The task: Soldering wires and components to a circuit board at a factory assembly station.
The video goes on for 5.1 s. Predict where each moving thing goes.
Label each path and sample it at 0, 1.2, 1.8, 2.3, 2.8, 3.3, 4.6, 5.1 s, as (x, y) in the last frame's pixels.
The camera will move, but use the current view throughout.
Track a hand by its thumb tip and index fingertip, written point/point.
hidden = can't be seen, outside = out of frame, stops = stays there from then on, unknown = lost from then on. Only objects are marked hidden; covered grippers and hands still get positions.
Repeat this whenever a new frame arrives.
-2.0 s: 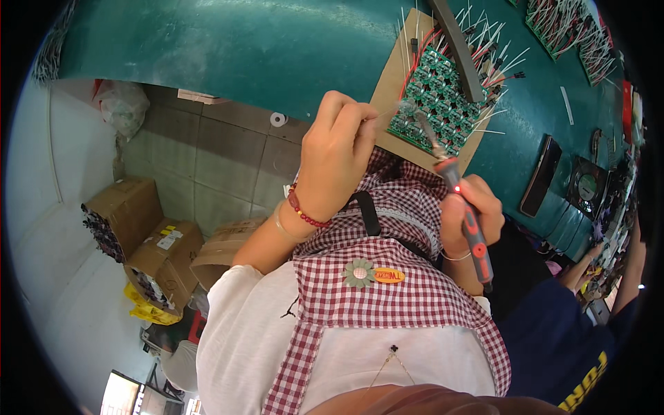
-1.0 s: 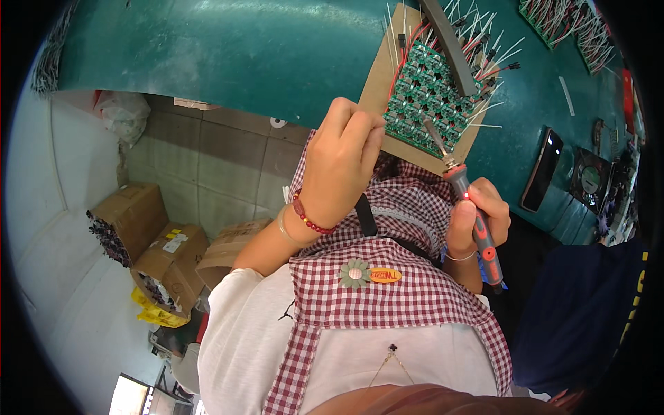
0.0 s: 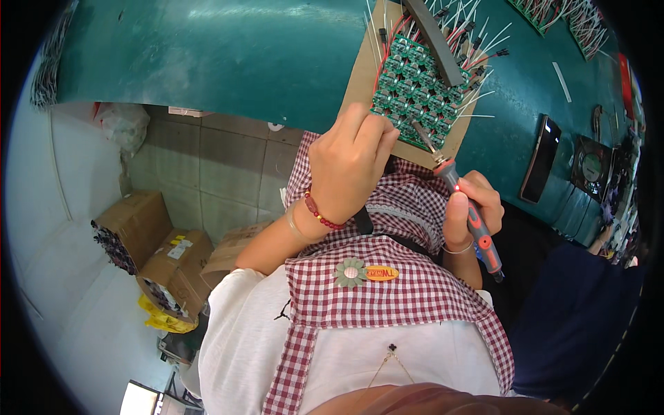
grey and orange soldering iron: (458, 190) (477, 193) (460, 193) (461, 191) (463, 190) (482, 196) (475, 193) (495, 176)
thin silver solder wire: (403, 127) (399, 127) (414, 128) (416, 127) (410, 128) (423, 137) (423, 130) (461, 191)
left hand: (390, 131)/(383, 132) (380, 128)/(373, 129) (403, 131)/(395, 133) (405, 130)/(402, 128) (395, 130)/(393, 129) (408, 143)/(400, 138) (407, 129)/(404, 130) (447, 193)/(448, 187)
right hand: (454, 191)/(463, 182) (474, 194)/(483, 187) (455, 194)/(463, 187) (454, 191)/(464, 183) (459, 190)/(468, 182) (481, 195)/(487, 188) (467, 194)/(475, 187) (453, 192)/(490, 185)

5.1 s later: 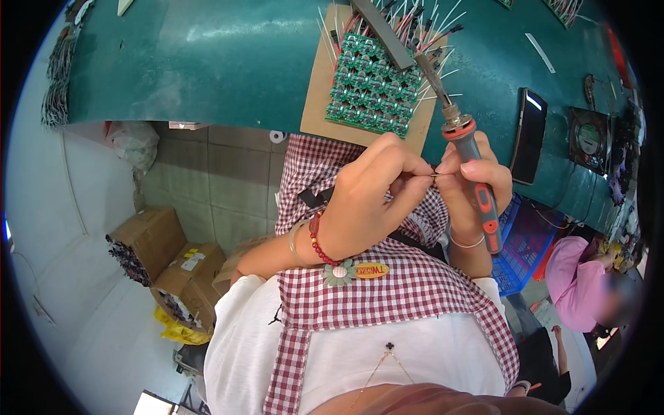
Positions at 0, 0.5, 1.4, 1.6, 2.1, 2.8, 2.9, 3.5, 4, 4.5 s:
grey and orange soldering iron: (469, 154) (527, 119) (492, 113) (490, 111) (490, 109) (490, 106) (490, 106) (490, 102) (493, 99) (477, 93)
thin silver solder wire: (435, 174) (328, 177) (348, 179) (348, 179) (351, 177) (351, 175) (351, 174) (350, 171) (342, 170) (341, 169)
left hand: (423, 178)/(420, 171) (294, 204)/(289, 207) (316, 197)/(308, 200) (317, 198)/(308, 200) (322, 196)/(311, 197) (309, 193)/(313, 196) (309, 192)/(313, 196) (323, 187)/(316, 189) (311, 189)/(302, 193) (312, 187)/(304, 189)
right hand: (430, 177)/(461, 163) (538, 140)/(529, 105) (496, 103)/(487, 104) (492, 101)/(484, 101) (492, 97)/(484, 100) unknown

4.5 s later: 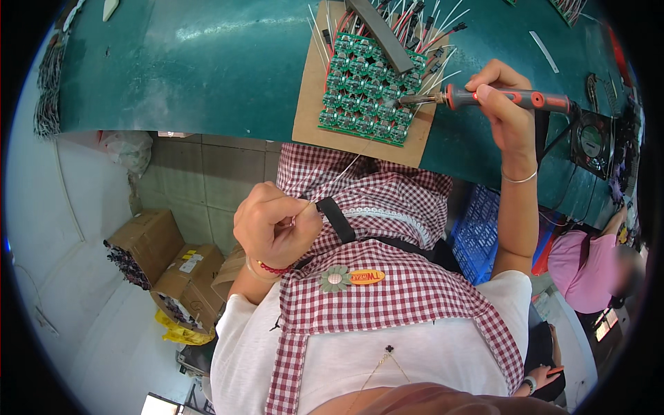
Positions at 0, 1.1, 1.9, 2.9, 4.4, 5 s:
grey and orange soldering iron: (478, 98) (480, 95) (483, 107) (495, 105) (472, 97) (473, 96)
thin silver solder wire: (337, 179) (322, 175) (344, 171) (335, 175) (330, 171) (328, 167)
left hand: (307, 199)/(299, 203) (300, 194)/(290, 199) (308, 190)/(304, 195) (301, 191)/(300, 198) (303, 188)/(296, 194) (306, 183)/(298, 187)
right hand: (481, 86)/(474, 88) (484, 84)/(477, 85) (488, 100)/(481, 101) (503, 98)/(495, 95) (476, 87)/(470, 89) (476, 86)/(469, 88)

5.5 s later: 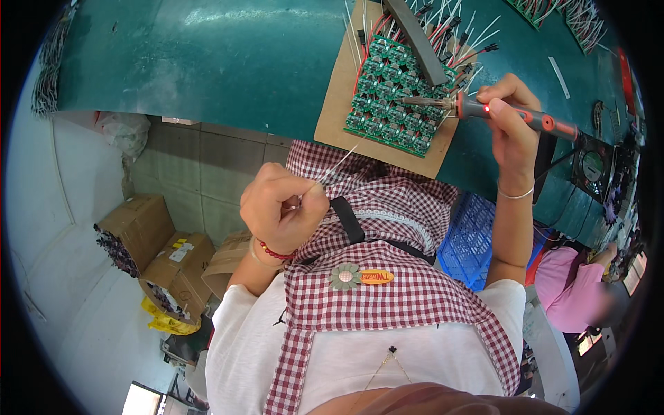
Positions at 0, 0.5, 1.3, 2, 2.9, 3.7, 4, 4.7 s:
grey and orange soldering iron: (488, 110) (483, 106) (482, 106) (469, 96) (465, 132) (436, 164) (448, 174) (432, 172)
thin silver solder wire: (337, 165) (339, 164) (342, 153) (330, 149) (324, 142) (329, 138) stops
left hand: (317, 181)/(309, 186) (317, 178)/(310, 183) (314, 168)/(312, 173) (312, 165)/(303, 170) (308, 159)/(298, 164) (312, 151)/(303, 157) (311, 154)/(304, 160) (317, 151)/(308, 155)
right hand: (494, 99)/(486, 98) (487, 97)/(481, 97) (487, 98)/(481, 98) (471, 84)/(465, 85) (464, 123)/(464, 119) (426, 162)/(435, 154) (442, 176)/(453, 167) (426, 172)/(436, 163)

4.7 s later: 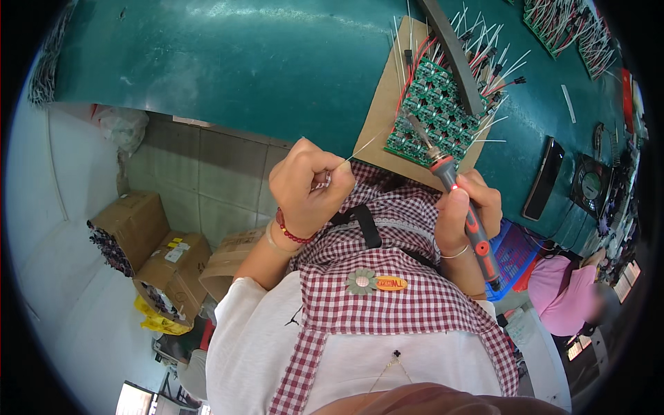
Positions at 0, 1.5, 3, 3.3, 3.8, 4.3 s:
grey and orange soldering iron: (454, 188) (450, 187) (477, 201) (476, 200) (488, 209) (473, 199)
thin silver solder wire: (359, 150) (366, 147) (387, 150) (399, 153) (405, 153) (402, 145)
left hand: (342, 161)/(336, 165) (346, 158)/(342, 163) (366, 161)/(363, 166) (384, 160)/(380, 163) (382, 161)/(381, 167) (383, 155)/(380, 160)
right hand: (449, 188)/(459, 180) (445, 188)/(455, 181) (480, 204)/(486, 193) (480, 200)/(484, 192) (485, 208)/(494, 199) (472, 197)/(478, 191)

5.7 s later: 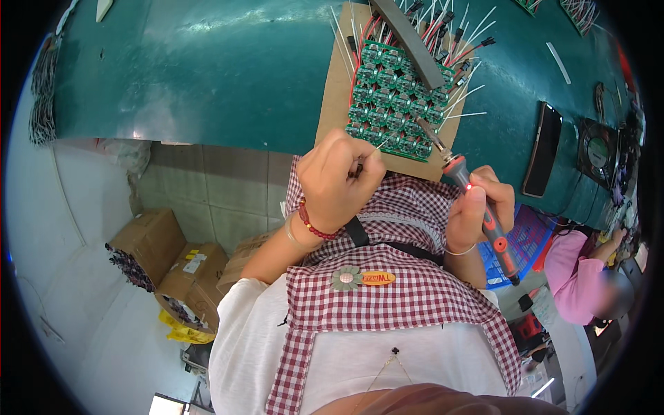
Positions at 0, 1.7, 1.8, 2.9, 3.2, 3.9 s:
grey and orange soldering iron: (469, 188) (469, 192) (467, 192) (522, 163) (515, 136) (522, 128)
thin silver solder wire: (383, 143) (412, 135) (411, 134) (409, 135) (427, 125) (430, 125)
left hand: (370, 151)/(365, 158) (396, 144)/(392, 145) (396, 143)/(393, 144) (399, 148)/(391, 148) (406, 132)/(403, 136) (412, 135)/(406, 138)
right hand: (472, 186)/(476, 178) (471, 190)/(477, 182) (468, 190)/(475, 182) (527, 161)/(523, 154) (522, 130)/(514, 125) (528, 122)/(519, 119)

